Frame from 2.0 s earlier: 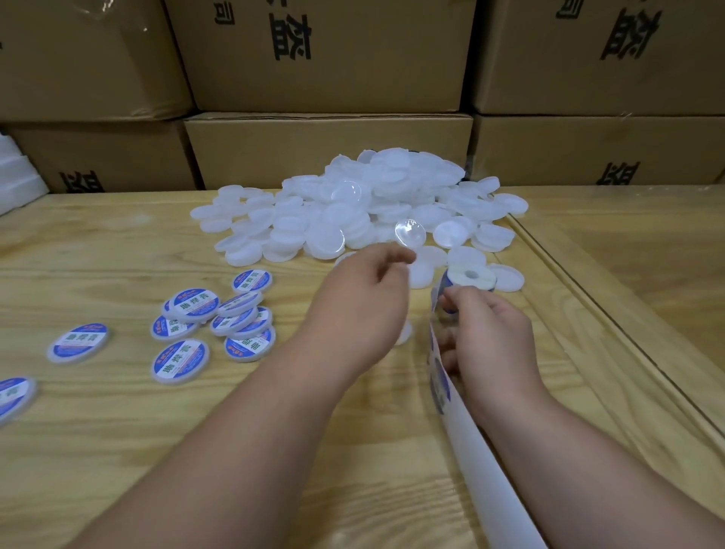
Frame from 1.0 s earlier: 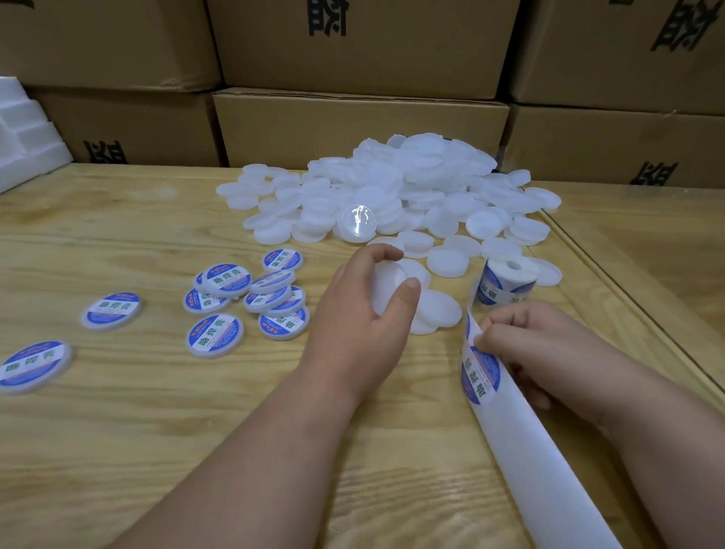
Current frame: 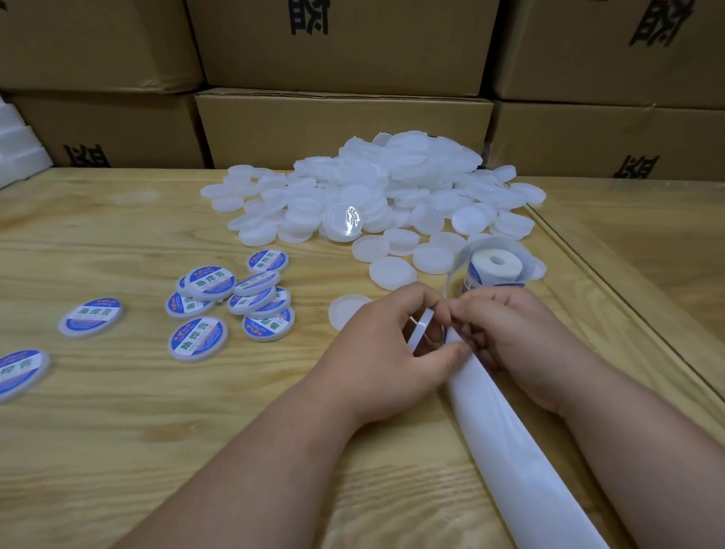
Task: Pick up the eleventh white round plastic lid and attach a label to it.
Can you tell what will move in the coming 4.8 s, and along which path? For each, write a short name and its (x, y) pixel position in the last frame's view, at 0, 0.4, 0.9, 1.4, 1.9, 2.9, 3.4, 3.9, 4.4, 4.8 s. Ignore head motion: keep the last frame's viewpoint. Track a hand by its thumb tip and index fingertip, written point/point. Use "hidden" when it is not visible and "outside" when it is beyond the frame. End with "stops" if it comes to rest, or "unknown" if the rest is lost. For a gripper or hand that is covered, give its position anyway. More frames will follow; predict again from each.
white round plastic lid: (420, 329) (408, 320) (378, 296) (367, 288) (373, 292) (393, 316) (382, 291) (398, 300) (400, 301) (393, 296)
label roll with trailing backing strip: (476, 385) (467, 384) (469, 371) (476, 376) (478, 377) (481, 376) (464, 378) (458, 377) stops
round blue and white label: (436, 325) (428, 313) (417, 298) (416, 288) (421, 291) (429, 269) (412, 297) (405, 301) (404, 303) (398, 297)
left hand: (467, 346)/(448, 327) (450, 326)/(447, 309) (402, 300)/(419, 281) (389, 298)/(411, 280) (395, 301)/(419, 284) (391, 289)/(409, 257) (373, 269)/(408, 257) (392, 295)/(429, 271) (397, 292)/(430, 277) (394, 314)/(430, 271)
right hand: (450, 313)/(464, 340) (439, 335)/(435, 336) (465, 340)/(427, 310) (442, 297)/(444, 287) (442, 296)/(445, 280) (448, 285)/(454, 291) (437, 299)/(439, 313) (427, 303)/(421, 315) (429, 304)/(418, 315) (426, 302)/(414, 309)

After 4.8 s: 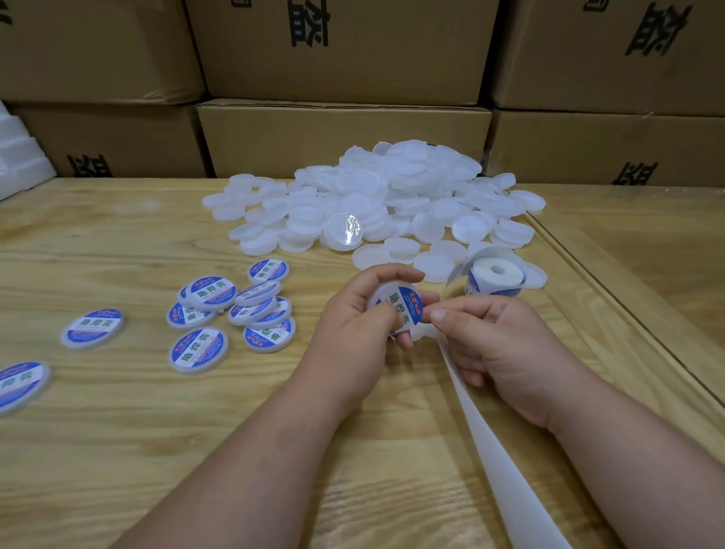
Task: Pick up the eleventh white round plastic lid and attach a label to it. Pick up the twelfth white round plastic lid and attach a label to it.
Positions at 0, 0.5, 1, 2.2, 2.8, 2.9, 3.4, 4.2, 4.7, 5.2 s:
white round plastic lid: (393, 307) (372, 286) (324, 264) (252, 282) stops
white round plastic lid: hidden hidden hidden hidden (369, 322) (369, 315) (344, 290) (374, 304) (344, 294) (362, 299)
label roll with trailing backing strip: (459, 385) (480, 384) (479, 380) (478, 375) (483, 375) (484, 375) (471, 377) (455, 376) (464, 378) (461, 379)
round blue and white label: (399, 308) (373, 285) (324, 262) (252, 279) stops
round blue and white label: hidden hidden hidden hidden (458, 317) (457, 317) (438, 323) (412, 315) (396, 288) (416, 299)
left hand: (395, 325)/(430, 282) (397, 263)/(416, 273) (358, 253)/(373, 251) (382, 325)/(382, 275) (376, 330)/(374, 281) (380, 321)/(378, 272) (377, 277)/(371, 253) (404, 300)/(410, 284) (373, 290)/(386, 269) (387, 298)/(404, 279)
right hand: (427, 312)/(414, 320) (465, 295)/(443, 300) (466, 296)/(449, 301) (461, 277)/(471, 318) (468, 315)/(485, 339) (471, 316)/(488, 336) (445, 306)/(452, 334) (443, 315)/(449, 333) (445, 306)/(447, 305) (435, 312)/(434, 300)

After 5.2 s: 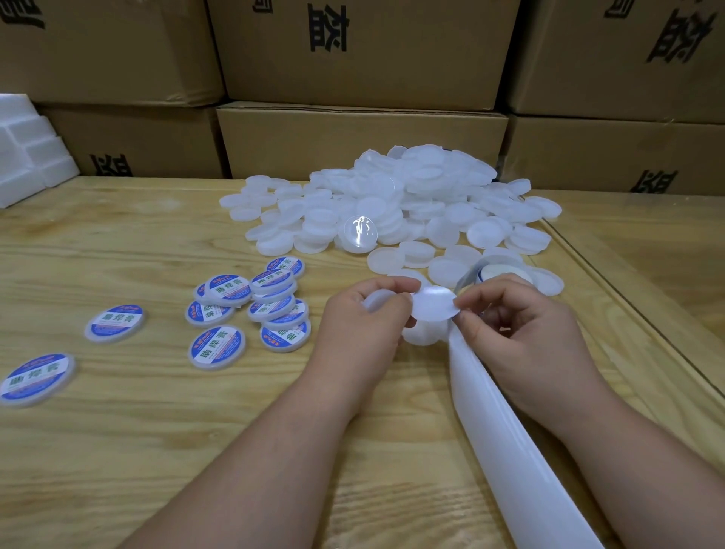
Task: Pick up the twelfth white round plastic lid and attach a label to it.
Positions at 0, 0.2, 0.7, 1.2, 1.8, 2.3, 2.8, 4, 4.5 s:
white round plastic lid: (379, 301) (385, 308) (394, 301) (403, 307) (406, 308) (388, 301) (387, 286) (298, 283) (324, 305)
label roll with trailing backing strip: (479, 385) (483, 385) (490, 384) (484, 384) (480, 383) (491, 383) (496, 383) (497, 374) (498, 375)
round blue and white label: (434, 303) (440, 296) (443, 299) (413, 307) (409, 308) (390, 301) (387, 285) (298, 282) (324, 303)
left hand: (405, 301)/(422, 282) (404, 286)/(425, 281) (374, 278)/(400, 265) (393, 302)/(417, 279) (393, 309)/(419, 280) (405, 272)/(401, 265) (408, 286)/(385, 250) (321, 274)/(264, 256) (456, 351)/(467, 298)
right hand: (453, 316)/(453, 304) (458, 308)/(461, 299) (489, 287)/(462, 307) (506, 286)/(428, 312) (498, 289)/(424, 316) (509, 275)/(439, 294) (510, 272)/(456, 283) (515, 271)/(469, 279) (503, 284)/(496, 287)

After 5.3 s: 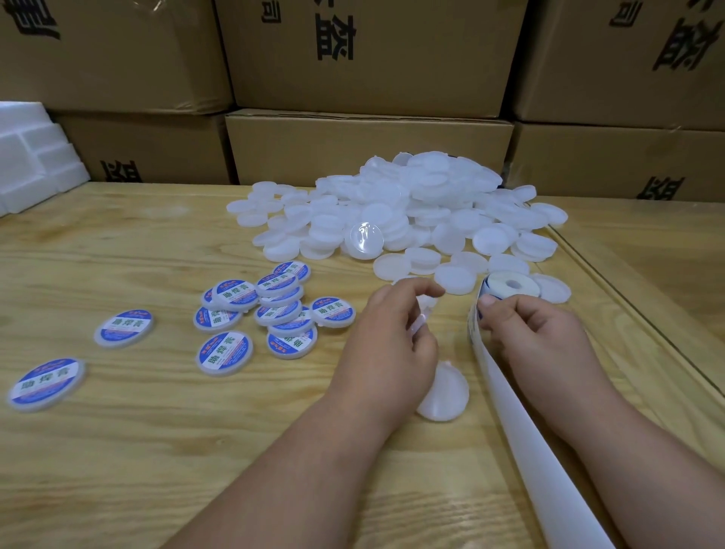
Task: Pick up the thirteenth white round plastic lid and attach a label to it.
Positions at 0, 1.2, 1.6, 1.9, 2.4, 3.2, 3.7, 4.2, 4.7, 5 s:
white round plastic lid: (419, 320) (404, 312) (438, 342) (441, 352) (472, 382) (447, 353) (448, 355) (439, 346) (388, 310) (391, 309)
label roll with trailing backing strip: (498, 387) (482, 387) (488, 386) (491, 388) (520, 403) (506, 408) (498, 406) (490, 399) (485, 391) (490, 391)
round blue and white label: hidden hidden hidden hidden hidden (487, 357) (482, 355) (470, 358) (438, 316) (442, 316)
left hand: (417, 328)/(445, 293) (422, 306)/(423, 286) (443, 344)/(471, 279) (466, 356)/(490, 336) (508, 381)/(523, 383) (509, 375)/(469, 353) (499, 367)/(478, 355) (461, 353)/(476, 339) (405, 314)/(431, 305) (411, 316)/(435, 305)
right hand: (480, 296)/(488, 335) (472, 335)/(477, 356) (461, 313)/(472, 344) (489, 332)/(459, 312) (499, 326)/(511, 351) (486, 344)/(514, 364) (487, 347)/(484, 369) (482, 342)/(505, 370) (491, 331)/(505, 352) (468, 320)/(469, 309)

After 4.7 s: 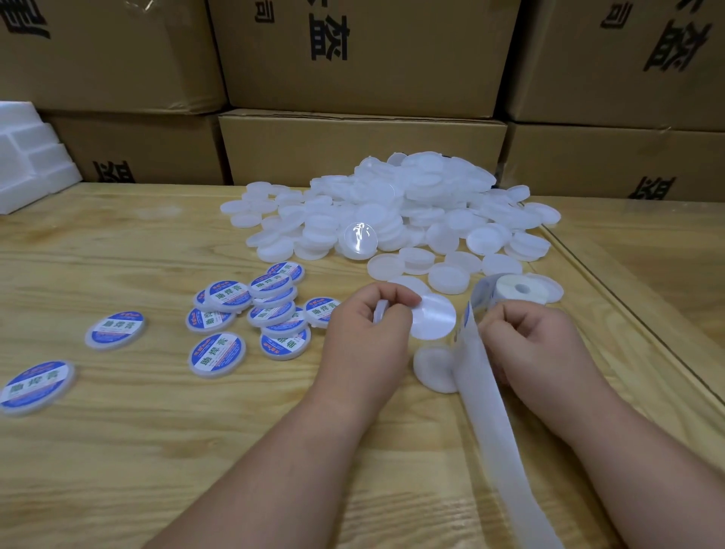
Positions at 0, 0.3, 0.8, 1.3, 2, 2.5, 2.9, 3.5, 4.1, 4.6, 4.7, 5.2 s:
white round plastic lid: (381, 310) (383, 309) (388, 311) (389, 311) (390, 312) (405, 316) (406, 317) (397, 308) (379, 293) (376, 279) (368, 275) (303, 279)
round blue and white label: (431, 316) (434, 316) (439, 321) (447, 296) (427, 309) (411, 316) (409, 317) (402, 308) (379, 292) (376, 277) (368, 273) (303, 279)
left hand: (399, 315)/(423, 305) (404, 317)/(428, 305) (408, 318)/(433, 305) (416, 306)/(434, 288) (372, 295)/(405, 280) (391, 309)/(419, 287) (394, 307)/(421, 287) (403, 322)/(413, 280) (394, 287)/(381, 260) (351, 261)/(394, 285) (361, 262)/(393, 284) (325, 258)/(358, 263)
right hand: (484, 331)/(498, 352) (461, 320)/(461, 309) (460, 322)/(460, 311) (465, 309)/(468, 304) (505, 290)/(444, 318) (504, 293)/(424, 328) (504, 293)/(427, 327) (500, 294)/(421, 320) (539, 269)/(482, 269) (537, 271)/(485, 270) stops

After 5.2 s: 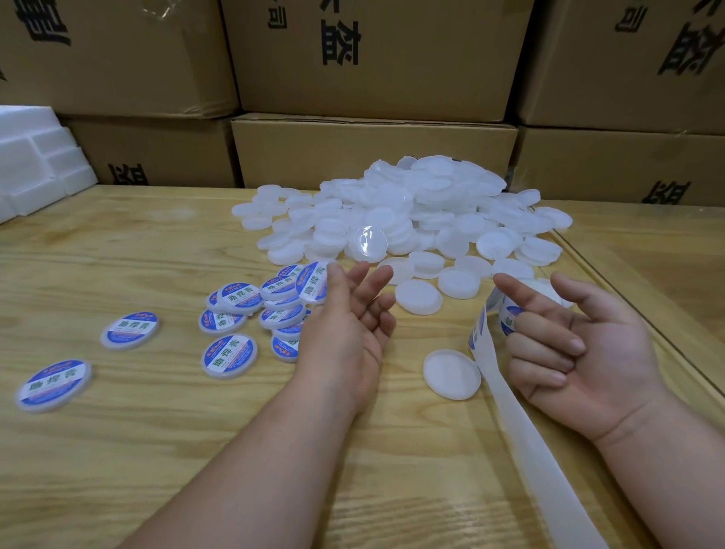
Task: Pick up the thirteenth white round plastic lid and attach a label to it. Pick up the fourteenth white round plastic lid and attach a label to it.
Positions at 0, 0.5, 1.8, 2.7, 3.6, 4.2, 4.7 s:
white round plastic lid: (315, 282) (362, 286) stops
white round plastic lid: (452, 374) (455, 368) (426, 327) (427, 326) (369, 302) (391, 309) (410, 325)
round blue and white label: (315, 282) (362, 285) stops
round blue and white label: hidden hidden hidden hidden (422, 315) (445, 318) (467, 292)
left hand: (336, 261)/(369, 266) (472, 371)/(490, 324) (456, 330)/(453, 307) (461, 335)/(451, 307) (398, 308)/(389, 281) (416, 318)/(421, 298) (402, 290)/(432, 300)
right hand: (548, 278)/(498, 278) (550, 276)/(500, 278) (477, 336)/(483, 354) (466, 351)/(451, 342) (487, 342)/(480, 331) (467, 331)/(464, 323) (486, 307)/(490, 309)

